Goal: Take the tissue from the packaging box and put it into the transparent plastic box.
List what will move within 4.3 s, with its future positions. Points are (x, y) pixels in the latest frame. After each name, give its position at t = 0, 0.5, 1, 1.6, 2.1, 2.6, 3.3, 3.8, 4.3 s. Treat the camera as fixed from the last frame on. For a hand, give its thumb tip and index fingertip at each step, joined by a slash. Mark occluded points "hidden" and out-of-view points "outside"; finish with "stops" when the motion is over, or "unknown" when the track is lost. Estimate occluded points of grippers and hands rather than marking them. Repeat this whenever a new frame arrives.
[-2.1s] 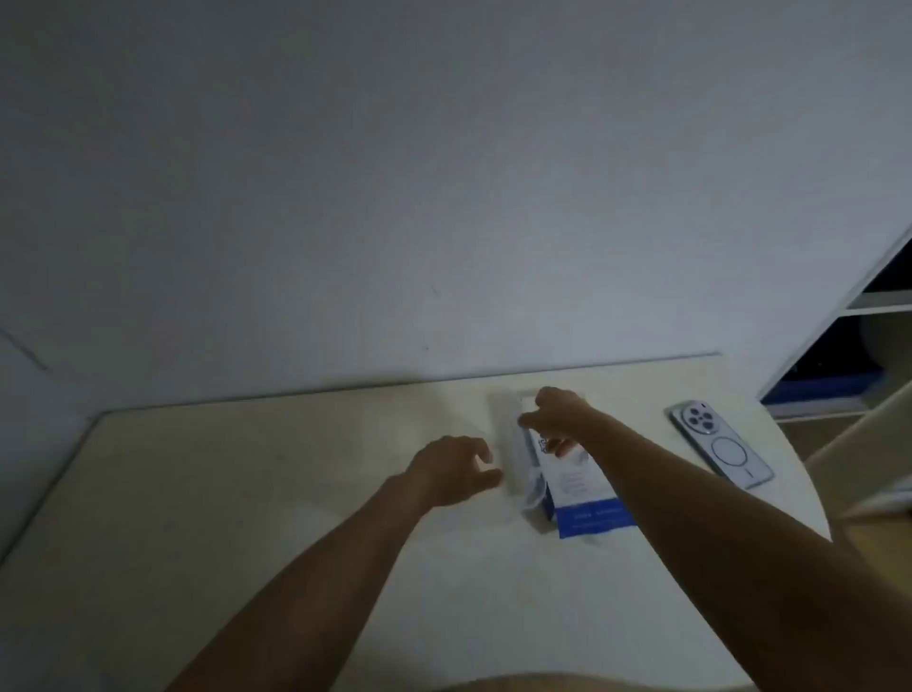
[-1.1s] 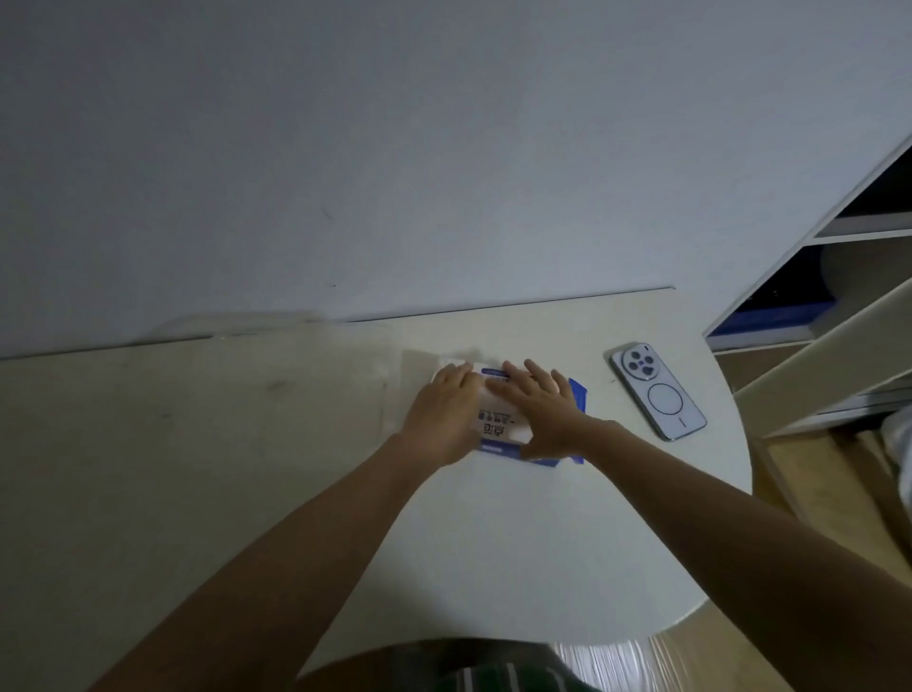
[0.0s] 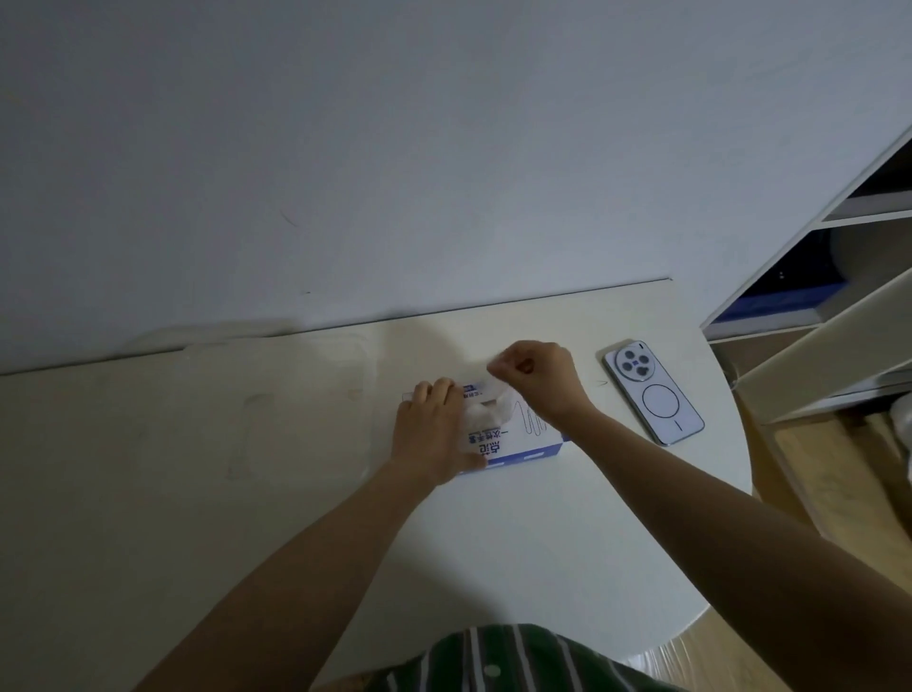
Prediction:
thin translucent plastic glove: (493, 397) (527, 343) (505, 386) (340, 349) (257, 443) (262, 423) (294, 427) (286, 430) (286, 430)
left hand: (487, 453)/(461, 386) (487, 453)/(464, 393) (472, 385)/(473, 386) (329, 334)/(329, 348) (219, 390)/(215, 386) (235, 397)/(230, 374) (252, 418)/(267, 412) (280, 445)/(268, 401) (453, 418)/(449, 393)
right hand: (488, 362)/(494, 362) (534, 304)/(519, 330) (535, 324)/(515, 330) (367, 261)/(367, 289) (261, 365)/(244, 378) (289, 431)/(277, 404) (337, 469)/(308, 389) (285, 421)/(277, 384) (465, 425)/(466, 414)

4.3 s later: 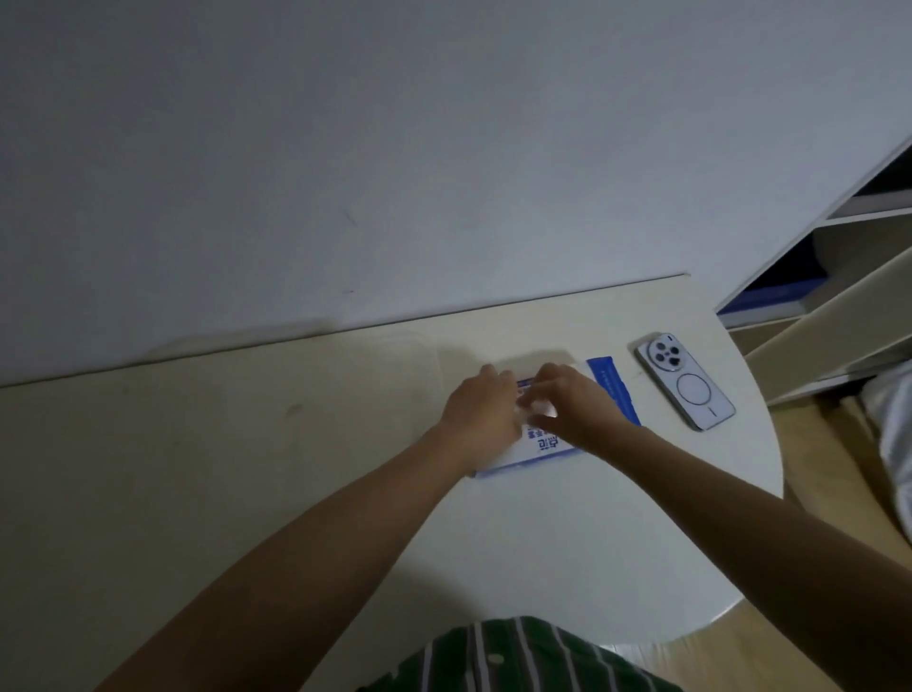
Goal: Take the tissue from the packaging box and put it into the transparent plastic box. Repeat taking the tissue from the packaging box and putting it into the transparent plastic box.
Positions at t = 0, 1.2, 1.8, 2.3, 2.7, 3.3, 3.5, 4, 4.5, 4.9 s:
white and blue cardboard box: (542, 417) (524, 431) (529, 418) stops
thin translucent plastic glove: (539, 410) (547, 366) (583, 377) (468, 412) (388, 435) (338, 432) (346, 431) (356, 432) (357, 429) (365, 429)
left hand: (521, 411)/(511, 387) (548, 432)/(504, 370) (535, 349)/(537, 355) (384, 366)/(400, 376) (322, 405)/(320, 410) (285, 393)/(288, 401) (298, 422)/(286, 399) (343, 450)/(337, 406) (321, 487)/(321, 401) (333, 386)/(331, 373)
right hand: (525, 419)/(522, 408) (581, 321)/(577, 336) (591, 347)/(592, 346) (487, 335)/(466, 325) (378, 373)/(372, 379) (346, 427)/(331, 404) (367, 453)/(365, 382) (350, 416)/(350, 386) (362, 446)/(397, 389) (376, 347)/(365, 344)

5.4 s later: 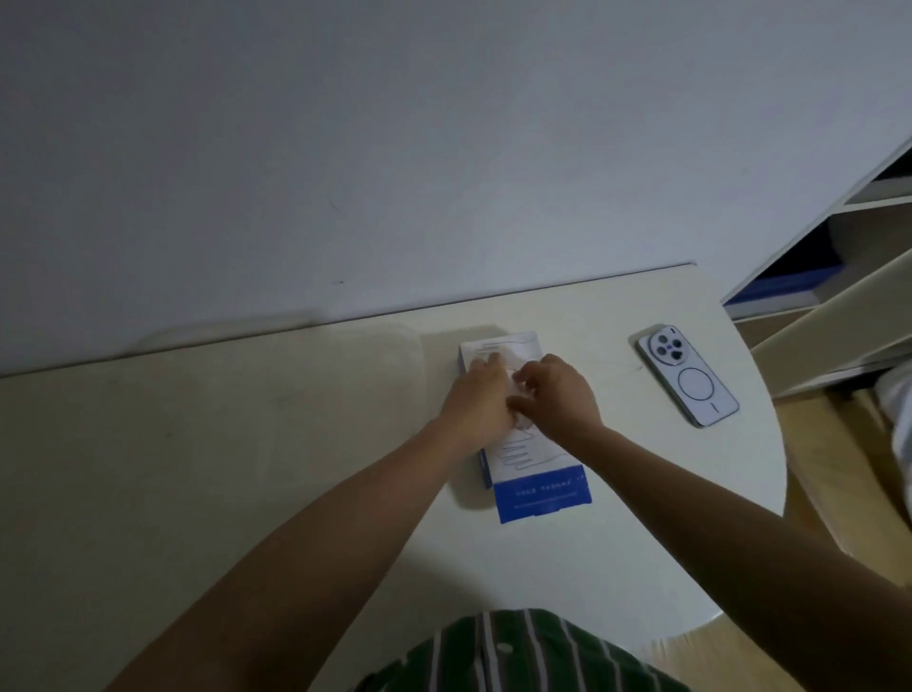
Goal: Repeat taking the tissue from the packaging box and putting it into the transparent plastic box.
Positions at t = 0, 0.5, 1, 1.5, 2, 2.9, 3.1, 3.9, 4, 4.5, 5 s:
thin translucent plastic glove: hidden (515, 391) (523, 390) (550, 345) (544, 398) (365, 375) (354, 387) (340, 443) (340, 441) (358, 415) (339, 422)
left hand: (527, 406)/(510, 366) (526, 428)/(500, 373) (524, 424)/(500, 369) (528, 428)/(502, 374) (505, 311)/(506, 358) (326, 353)/(332, 352) (311, 360)/(311, 366) (269, 366)/(262, 370) (263, 362)/(254, 369) (304, 366)/(249, 341) (261, 374)/(260, 378)
right hand: (506, 396)/(515, 380) (516, 379)/(524, 380) (520, 373)/(525, 381) (566, 304)/(552, 324) (537, 403)/(509, 380) (386, 360)/(376, 348) (366, 368)/(370, 382) (312, 380)/(327, 376) (325, 400)/(326, 366) (347, 367)/(310, 337) (275, 340)/(261, 335)

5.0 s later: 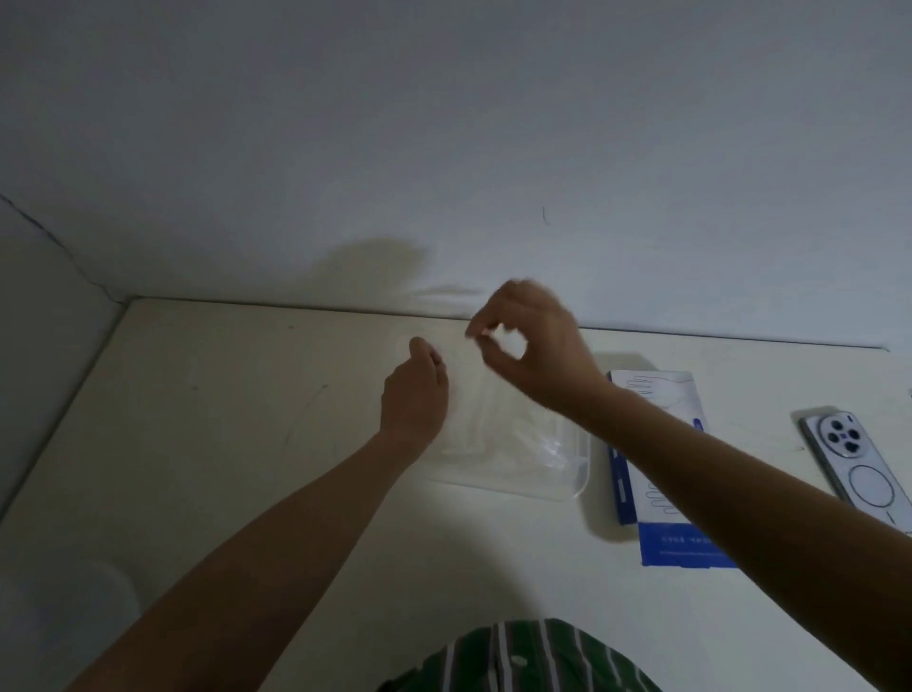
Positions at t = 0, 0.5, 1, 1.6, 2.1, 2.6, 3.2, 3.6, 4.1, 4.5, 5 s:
white and blue cardboard box: (667, 459) (667, 459) (667, 459) (667, 459) (660, 465) (647, 470) (644, 470) (647, 470) (663, 466) stops
thin translucent plastic glove: hidden hidden hidden hidden (662, 427) (678, 438) (696, 437) (748, 443) (710, 457) (617, 439) (559, 474)
left hand: (434, 356)/(431, 359) (445, 393)/(464, 370) (454, 453)/(448, 385) (456, 389)/(449, 374) (672, 440)/(663, 399) (679, 474)/(653, 411) (676, 479)/(651, 414) (684, 471)/(651, 416) (698, 428)/(690, 424) (594, 417)/(647, 372) (539, 388)/(540, 393)
right hand: (480, 333)/(470, 325) (492, 454)/(461, 396) (480, 449)/(495, 402) (495, 391)/(496, 378) (662, 425)/(668, 421) (687, 422)/(687, 423) (708, 420)/(713, 437) (793, 415)/(793, 412) (745, 431)/(711, 407) (665, 396)/(642, 421) (554, 377)/(556, 373)

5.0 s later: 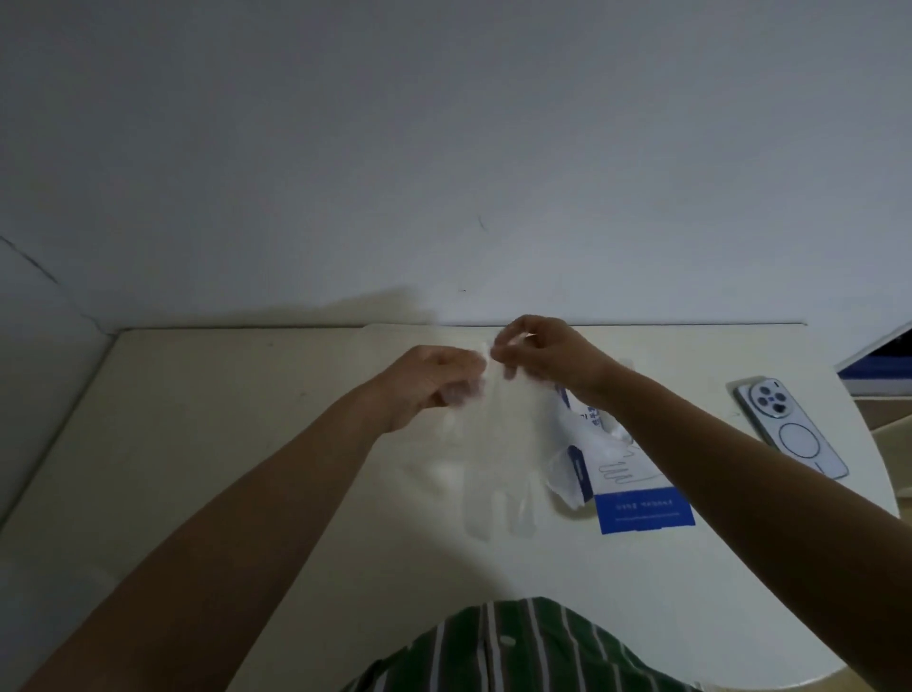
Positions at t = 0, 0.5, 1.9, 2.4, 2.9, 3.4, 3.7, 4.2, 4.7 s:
thin translucent plastic glove: (506, 435) (456, 443) (447, 408) (441, 400) hidden hidden hidden hidden hidden
thin translucent plastic glove: hidden hidden hidden hidden (614, 406) (623, 414) (636, 396) (634, 404) (664, 386)
left hand: (482, 362)/(485, 368) (446, 358)/(441, 373) (426, 444)/(413, 394) (421, 432)/(390, 372) (580, 374)/(582, 362) (621, 440)/(594, 392) (624, 440)/(595, 394) (623, 440)/(596, 393) (631, 436)/(593, 394)
right hand: (492, 349)/(498, 349) (468, 393)/(468, 374) (452, 430)/(469, 402) (465, 433)/(474, 366) (602, 363)/(623, 363) (609, 393)/(615, 397) (627, 359)/(630, 371) (615, 379)/(631, 393) (671, 367)/(666, 376)

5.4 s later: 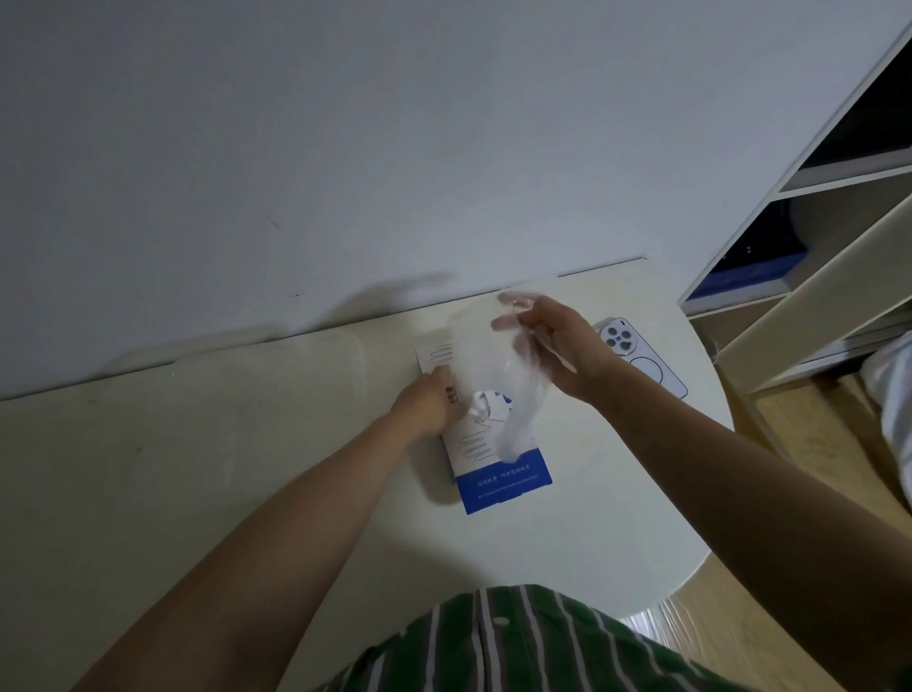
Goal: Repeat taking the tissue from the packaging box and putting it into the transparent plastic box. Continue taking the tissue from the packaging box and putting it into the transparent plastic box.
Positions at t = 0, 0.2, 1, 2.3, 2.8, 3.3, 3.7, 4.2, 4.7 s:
thin translucent plastic glove: (502, 368) (482, 382) (278, 415) (287, 421) (277, 418) hidden hidden hidden hidden
thin translucent plastic glove: hidden hidden hidden hidden hidden (473, 405) (467, 392) (472, 380) (475, 367)
left hand: (466, 402)/(450, 384) (414, 327)/(461, 363) (187, 395)/(204, 390) (278, 485)/(253, 401) (270, 455)/(246, 410) (402, 355)/(402, 344) (474, 411)/(450, 368) stops
right hand: (521, 310)/(498, 305) (497, 319)/(472, 314) (315, 309)/(300, 288) (321, 454)/(340, 380) (315, 444)/(326, 380) (441, 367)/(449, 360) (461, 380)/(467, 382) (461, 374)/(482, 363) (479, 349)/(488, 352)

